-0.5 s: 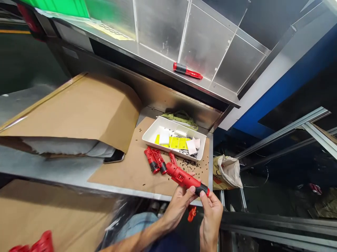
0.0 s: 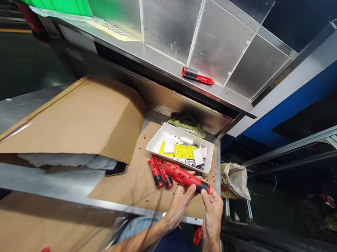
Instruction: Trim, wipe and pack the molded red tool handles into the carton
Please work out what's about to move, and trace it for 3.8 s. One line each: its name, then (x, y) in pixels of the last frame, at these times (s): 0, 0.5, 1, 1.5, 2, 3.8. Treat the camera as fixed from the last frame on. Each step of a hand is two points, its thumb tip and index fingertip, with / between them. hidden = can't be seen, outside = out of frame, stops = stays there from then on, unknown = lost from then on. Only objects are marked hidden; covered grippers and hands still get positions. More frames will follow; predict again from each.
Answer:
red tool handle with black grip: (187, 178) (177, 170) (171, 161) (174, 168) (189, 181) (191, 189)
small metal nippers: (198, 186) (198, 186) (198, 186) (197, 186) (204, 216) (193, 221)
left hand: (194, 184)/(194, 171) (185, 172)/(186, 163) (171, 158)/(179, 156) (174, 162)/(181, 170) (186, 176)/(195, 169) (189, 185)/(200, 175)
right hand: (201, 189)/(199, 188) (198, 183)/(197, 184) (212, 179)/(210, 181) (195, 180)/(199, 179) (201, 226)/(212, 216) (194, 226)/(198, 220)

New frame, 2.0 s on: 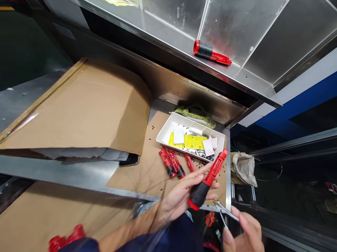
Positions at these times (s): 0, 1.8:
red tool handle with black grip: (209, 179) (212, 189)
small metal nippers: (225, 213) (216, 222)
left hand: (205, 175)/(213, 165) (211, 187)/(218, 172)
right hand: (224, 226)/(237, 218) (219, 229)/(230, 232)

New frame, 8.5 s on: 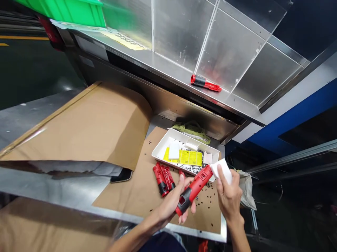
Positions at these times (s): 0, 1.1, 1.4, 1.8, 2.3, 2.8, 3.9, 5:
red tool handle with black grip: (194, 188) (194, 188) (195, 187) (195, 189) (198, 185) (197, 185) (200, 183) (190, 183)
white wiping pad: (221, 172) (194, 189) (189, 194) (223, 167) (220, 170) (219, 171) (226, 172) (219, 180)
left hand: (186, 174)/(200, 185) (188, 177)/(192, 197) (189, 175)/(193, 198) (194, 187)/(198, 181) (195, 196)/(197, 185) (195, 196)/(197, 191) (192, 191)/(193, 186) (191, 196)/(192, 188)
right hand: (210, 188)/(207, 175) (205, 193)/(199, 179) (203, 193)/(198, 177) (215, 183)/(213, 169) (212, 186)/(209, 172) (210, 187)/(208, 173) (226, 179)/(225, 166) (216, 191)/(216, 176)

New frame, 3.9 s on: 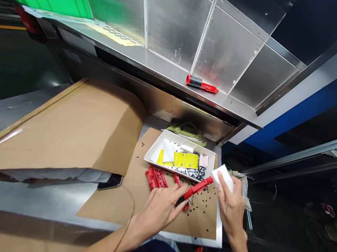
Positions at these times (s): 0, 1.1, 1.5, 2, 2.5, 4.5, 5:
red tool handle with black grip: (196, 189) (185, 191) (183, 214) (192, 222) stops
white wiping pad: (223, 178) (217, 187) (213, 199) (207, 215) (202, 210) (200, 211) (201, 208)
left hand: (187, 199)/(188, 192) (186, 206)/(187, 196) (181, 228)/(180, 222) (192, 230)/(191, 228) stops
right hand: (223, 185)/(222, 171) (212, 199)/(212, 183) (210, 207)/(213, 192) (207, 221)/(204, 213) (203, 217)/(199, 213) (204, 213)/(201, 213) (204, 213)/(201, 211)

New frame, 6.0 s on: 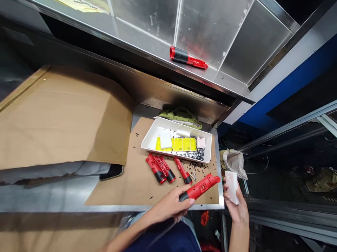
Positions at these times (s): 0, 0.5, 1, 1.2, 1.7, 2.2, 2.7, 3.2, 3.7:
red tool handle with black grip: (199, 189) (197, 188) (189, 187) (186, 186) (175, 187) (161, 182) (126, 174) (138, 170) (138, 170)
red tool handle with black grip: (183, 171) (183, 171) (183, 171) (183, 171) (183, 171) (183, 171) (178, 168) (183, 174) (188, 179)
white wiping pad: (232, 187) (227, 183) (211, 176) (221, 162) (197, 166) (200, 170) (185, 177) (193, 184) (211, 153)
right hand: (235, 187)/(232, 177) (233, 184)/(228, 175) (212, 186)/(215, 170) (218, 171)/(219, 159) (197, 177)/(194, 164) (199, 177)/(201, 163) (181, 182)/(188, 173) (186, 190)/(189, 180) (211, 163)/(211, 148)

